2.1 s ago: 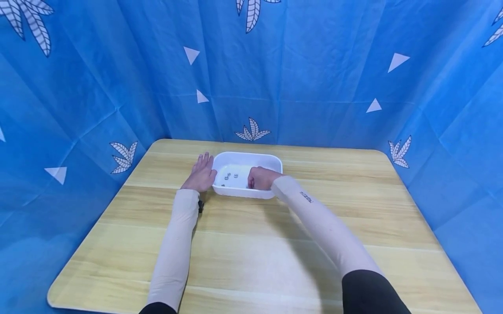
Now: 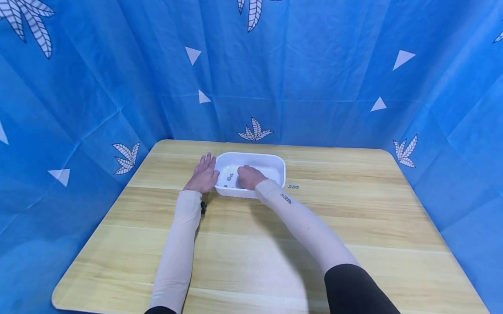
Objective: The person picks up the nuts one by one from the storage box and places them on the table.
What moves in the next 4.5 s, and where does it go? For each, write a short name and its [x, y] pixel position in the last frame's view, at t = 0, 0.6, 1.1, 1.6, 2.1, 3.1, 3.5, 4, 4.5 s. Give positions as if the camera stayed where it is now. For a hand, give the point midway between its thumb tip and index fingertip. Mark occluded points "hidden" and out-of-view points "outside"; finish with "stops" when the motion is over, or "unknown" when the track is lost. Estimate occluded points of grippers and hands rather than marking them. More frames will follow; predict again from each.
small silver hex nut: hidden hidden hidden hidden hidden [246, 183] [247, 182] [253, 182] [259, 181]
right hand: [236, 180] [237, 182] [237, 181] [238, 179] [239, 180] [240, 184] [243, 183] [248, 182] [254, 181]

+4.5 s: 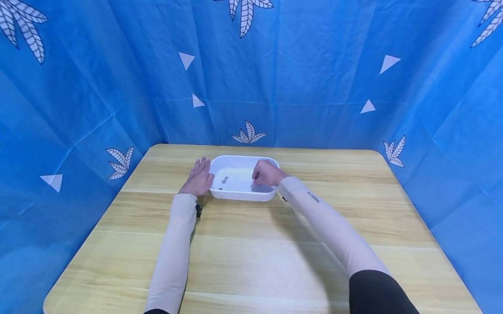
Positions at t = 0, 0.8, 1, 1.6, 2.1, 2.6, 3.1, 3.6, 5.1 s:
small silver hex nut: [254, 182] [262, 180] [264, 179] [271, 177] [281, 177] [290, 180] [296, 182] [297, 185] [295, 187]
right hand: [249, 183] [258, 180] [260, 179] [267, 176] [276, 176] [286, 178] [293, 182] [294, 188] [291, 190]

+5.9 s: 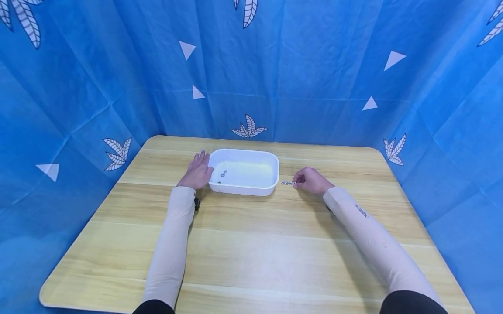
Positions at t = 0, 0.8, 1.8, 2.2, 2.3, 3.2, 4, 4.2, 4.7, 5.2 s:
right hand: [291, 186] [285, 163] [251, 186] [246, 188] [244, 187] [227, 181] [219, 180] stops

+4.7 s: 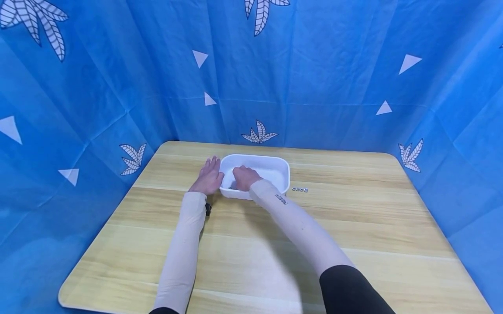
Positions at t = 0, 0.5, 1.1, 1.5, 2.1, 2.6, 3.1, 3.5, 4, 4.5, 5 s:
small silver hex nut: hidden hidden hidden hidden [251, 184] [257, 183] [265, 182] [272, 180] [280, 177] [289, 175] [295, 178]
right hand: [231, 183] [233, 184] [236, 182] [240, 182] [249, 184] [254, 184] [262, 182] [269, 179] [276, 177] [285, 175] [292, 179]

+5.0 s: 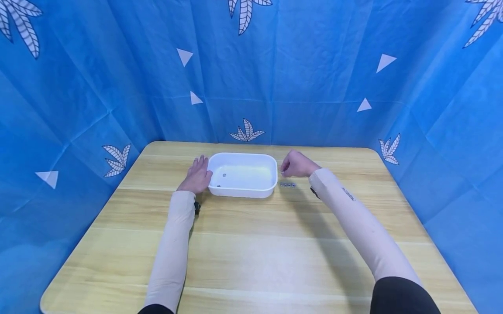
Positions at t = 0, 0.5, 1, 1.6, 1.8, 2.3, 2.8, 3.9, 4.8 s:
small silver hex nut: [282, 174] [284, 181] [282, 187] stops
right hand: [280, 175] [282, 184] [282, 190] [280, 189] [279, 190] [279, 189] [271, 167] [249, 186] [228, 190]

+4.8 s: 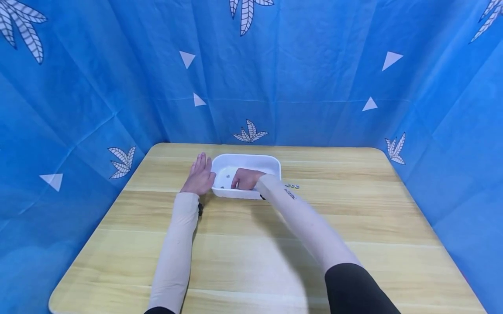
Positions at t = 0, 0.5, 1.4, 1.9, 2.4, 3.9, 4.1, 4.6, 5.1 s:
right hand: [231, 192] [219, 187] [218, 187] [220, 184] [222, 183] stops

